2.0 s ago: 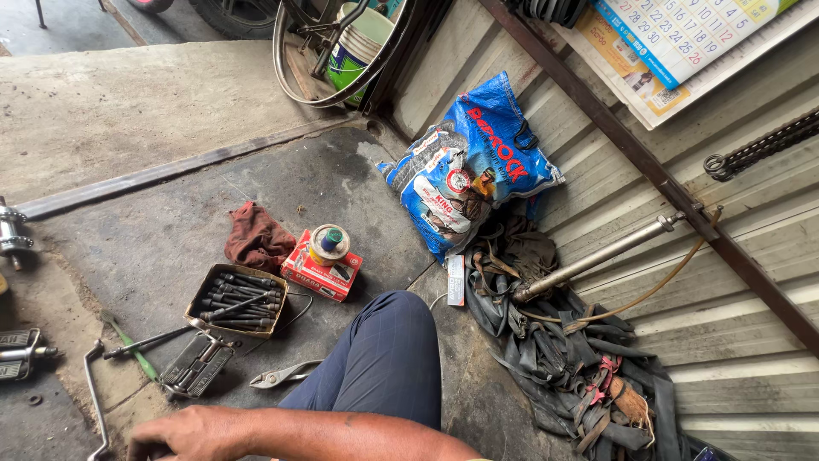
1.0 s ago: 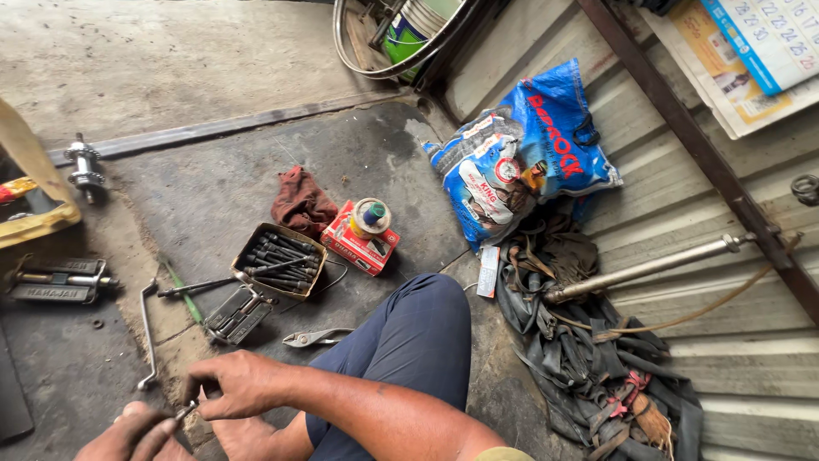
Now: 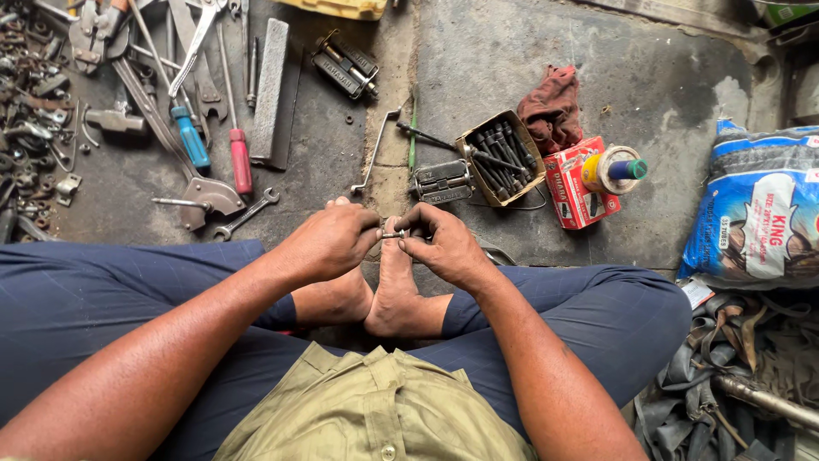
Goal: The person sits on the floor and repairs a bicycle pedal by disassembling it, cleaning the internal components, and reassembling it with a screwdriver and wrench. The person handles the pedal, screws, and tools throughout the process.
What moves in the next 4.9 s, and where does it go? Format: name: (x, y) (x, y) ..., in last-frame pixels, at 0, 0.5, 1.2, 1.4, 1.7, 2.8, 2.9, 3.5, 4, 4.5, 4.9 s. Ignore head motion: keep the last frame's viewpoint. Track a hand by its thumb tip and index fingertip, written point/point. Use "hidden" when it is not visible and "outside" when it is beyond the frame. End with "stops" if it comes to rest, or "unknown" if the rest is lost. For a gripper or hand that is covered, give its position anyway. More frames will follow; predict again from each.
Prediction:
black bicycle pedal: (443, 182) (443, 182) (443, 182) (443, 182) (443, 182) (452, 182) (452, 183) (414, 171) (404, 231) (390, 219) (402, 209)
dark steel pedal axle: (388, 234) (388, 232) (325, 183) (320, 172) (309, 158) (297, 181) stops
small silver nut: (404, 233) (406, 229) (422, 204) (429, 204) (441, 204) hidden hidden hidden hidden (466, 252) (461, 228)
left hand: (383, 236)/(377, 226) (383, 236)/(380, 216) (328, 192)/(324, 185) (319, 182)/(312, 174) (307, 173)/(300, 161) (420, 196)/(409, 170) (416, 194)/(409, 172) (369, 146)/(387, 155) (368, 170)/(401, 191) (351, 174)/(379, 193) (357, 175)/(384, 190)
right hand: (401, 243)/(401, 231) (407, 240)/(407, 227) (437, 205)/(418, 209) (429, 213)/(418, 221) (442, 209)/(425, 221) (470, 201)/(473, 191) (462, 203)/(465, 191) (427, 201)/(435, 187) (450, 249)/(447, 240) (486, 226)/(456, 219) (464, 224)/(453, 212)

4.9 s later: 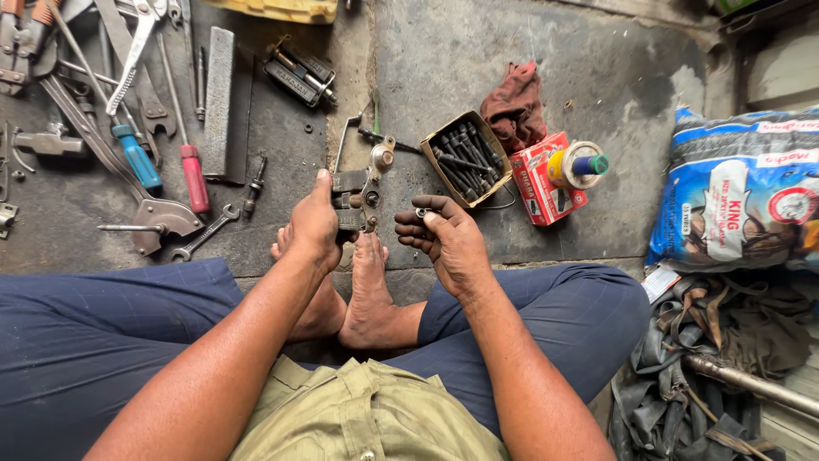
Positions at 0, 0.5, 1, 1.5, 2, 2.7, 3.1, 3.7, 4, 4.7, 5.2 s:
black bicycle pedal: (360, 197) (365, 193) (358, 188) (352, 200) (359, 208) (367, 208) (368, 210) (372, 208) (373, 207) (355, 197) (366, 197)
small silver nut: (420, 211) (421, 200) (427, 198) (411, 232) (388, 234) (388, 234) (388, 234) (388, 234) (388, 234) (388, 234) hidden
small metal washer: hidden hidden hidden hidden hidden (396, 230) (389, 226) (376, 225) (376, 224) hidden hidden
left hand: (318, 172)/(347, 186) (323, 172)/(351, 188) (320, 165)/(350, 180) (315, 158)/(349, 174) (316, 157)/(351, 174) (331, 168)/(355, 193) (339, 166)/(370, 186) (337, 164)/(371, 185) (336, 164)/(370, 187) (317, 155)/(343, 181) (321, 159)/(354, 183)
right hand: (428, 212)/(417, 201) (429, 208)/(416, 199) (438, 202)/(431, 194) (419, 222)/(415, 219) (435, 235)/(430, 223) (402, 232)/(402, 219) (390, 233)/(392, 212) (374, 236)/(386, 219) (383, 230)/(387, 217) (422, 251)/(422, 238) (415, 218)/(406, 207)

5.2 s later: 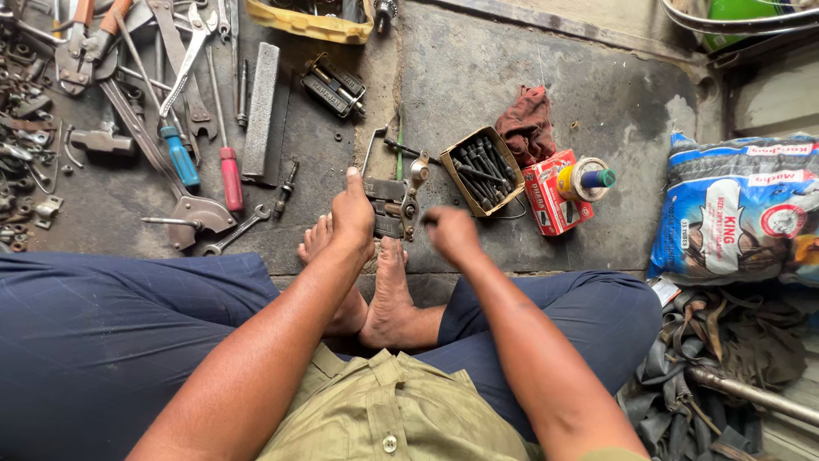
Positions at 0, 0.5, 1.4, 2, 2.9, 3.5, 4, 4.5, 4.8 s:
black bicycle pedal: (395, 206) (407, 210) (413, 217) (416, 220) (415, 223) (415, 223) (427, 222) (427, 203) (430, 204)
small open-end wrench: (238, 230) (238, 230) (238, 230) (238, 230) (238, 230) (238, 230) (238, 230) (234, 226) (269, 220)
small dark nut: hidden (449, 218) (433, 230) hidden hidden hidden hidden hidden hidden
left hand: (349, 170)/(376, 193) (358, 167)/(369, 196) (368, 169)/(380, 196) (371, 172)/(380, 198) (372, 177)/(380, 200) (370, 179)/(381, 202) (369, 180)/(364, 189) (247, 214)/(242, 215) (251, 212)/(245, 213)
right hand: (432, 230)/(424, 218) (451, 223)/(451, 208) (438, 236)/(443, 227) (442, 223)/(450, 238) (436, 226)/(445, 233) (436, 225)/(447, 236) (445, 219)/(444, 208) (446, 209)/(446, 198) (446, 207)/(446, 197)

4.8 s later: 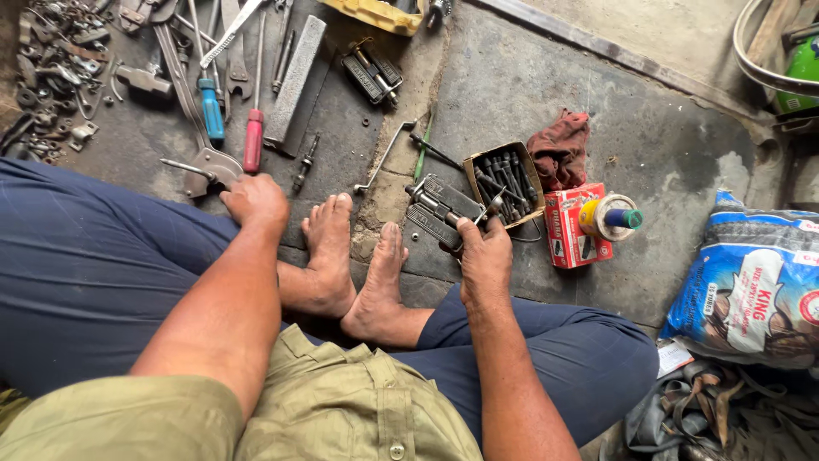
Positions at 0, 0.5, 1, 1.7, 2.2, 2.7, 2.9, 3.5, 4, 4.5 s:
black bicycle pedal: (445, 211) (458, 201) (459, 200) (464, 204) (481, 195) (463, 197) (456, 200) (412, 225) (339, 153) (325, 153)
small open-end wrench: (283, 191) (393, 192) (410, 185) (386, 157) (430, 186) (422, 179) (402, 193) hidden hidden (350, 193)
bent steel socket wrench: (384, 156) (384, 156) (384, 156) (384, 156) (384, 156) (384, 156) (384, 156) (384, 156) (384, 156) (396, 144)
left hand: (265, 182)/(260, 182) (394, 193)/(389, 180) (406, 193)/(405, 181) (377, 156)/(367, 155) (398, 195)/(402, 187) (391, 198)/(415, 170) (395, 194)/(411, 172) (388, 183)/(378, 202) (313, 125)/(353, 163) (302, 107)/(341, 143)
right hand: (460, 218)/(462, 208) (486, 215)/(484, 205) (488, 215)/(483, 209) (489, 218)/(486, 211) (506, 214)/(496, 204) (489, 216)/(486, 209) (482, 217)/(479, 205) (414, 230)/(423, 221) (477, 208)/(482, 198) (381, 176)/(398, 174)

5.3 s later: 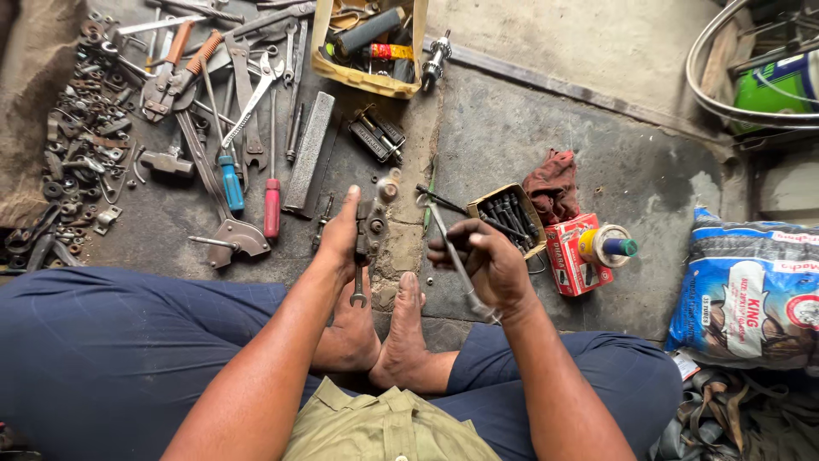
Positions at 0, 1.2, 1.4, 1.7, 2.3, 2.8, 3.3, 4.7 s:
black bicycle pedal: (374, 222) (412, 234) (411, 233) (408, 229) (415, 237) (415, 238) (411, 232) (420, 238)
bent steel socket wrench: (454, 260) (408, 305) (403, 351) (434, 291) (403, 353) (458, 292) (421, 342) (447, 293)
left hand: (355, 187)/(376, 209) (390, 186)/(391, 221) (382, 184)/(388, 214) (378, 182)/(381, 211) (383, 186)/(387, 215) (387, 187)/(390, 219) (380, 184)/(387, 214) (390, 189)/(394, 222)
right hand: (466, 234)/(452, 228) (434, 266)/(435, 263) (438, 257)/(435, 273) (449, 258)/(452, 252) (431, 263)/(429, 266) (447, 264)/(452, 251) (451, 262)/(449, 271) (448, 265)/(452, 250)

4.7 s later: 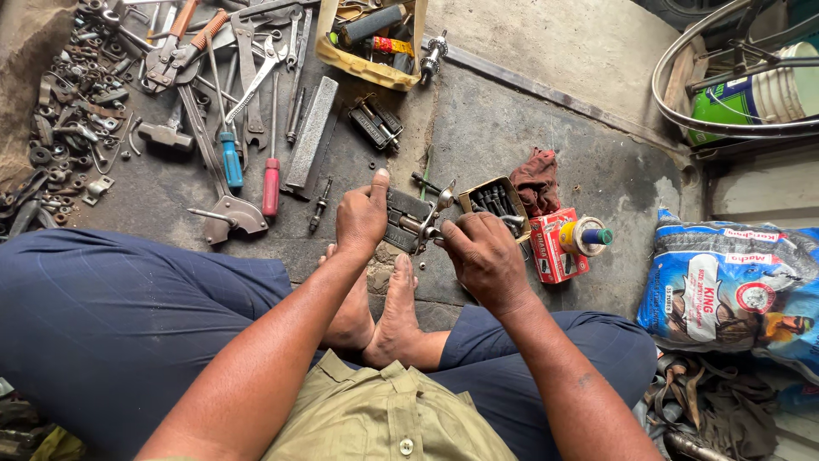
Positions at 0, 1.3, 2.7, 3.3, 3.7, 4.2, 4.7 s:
black bicycle pedal: (409, 222) (409, 218) (452, 233) (453, 234) (452, 226) (453, 217) (453, 231)
bent steel socket wrench: (476, 228) (428, 243) (483, 291) (478, 299) (495, 291) (510, 284) (485, 295)
left hand: (384, 171)/(384, 205) (377, 169)/(378, 192) (414, 200)/(402, 230) (421, 204)/(411, 219) (411, 191)/(403, 216) (414, 190)/(404, 218) (420, 199)/(410, 226)
right hand: (442, 243)/(446, 228) (429, 243)/(429, 253) (472, 246)/(478, 232) (475, 245)/(478, 236) (515, 233)/(500, 228) (529, 229)/(511, 220) (479, 242)/(470, 238)

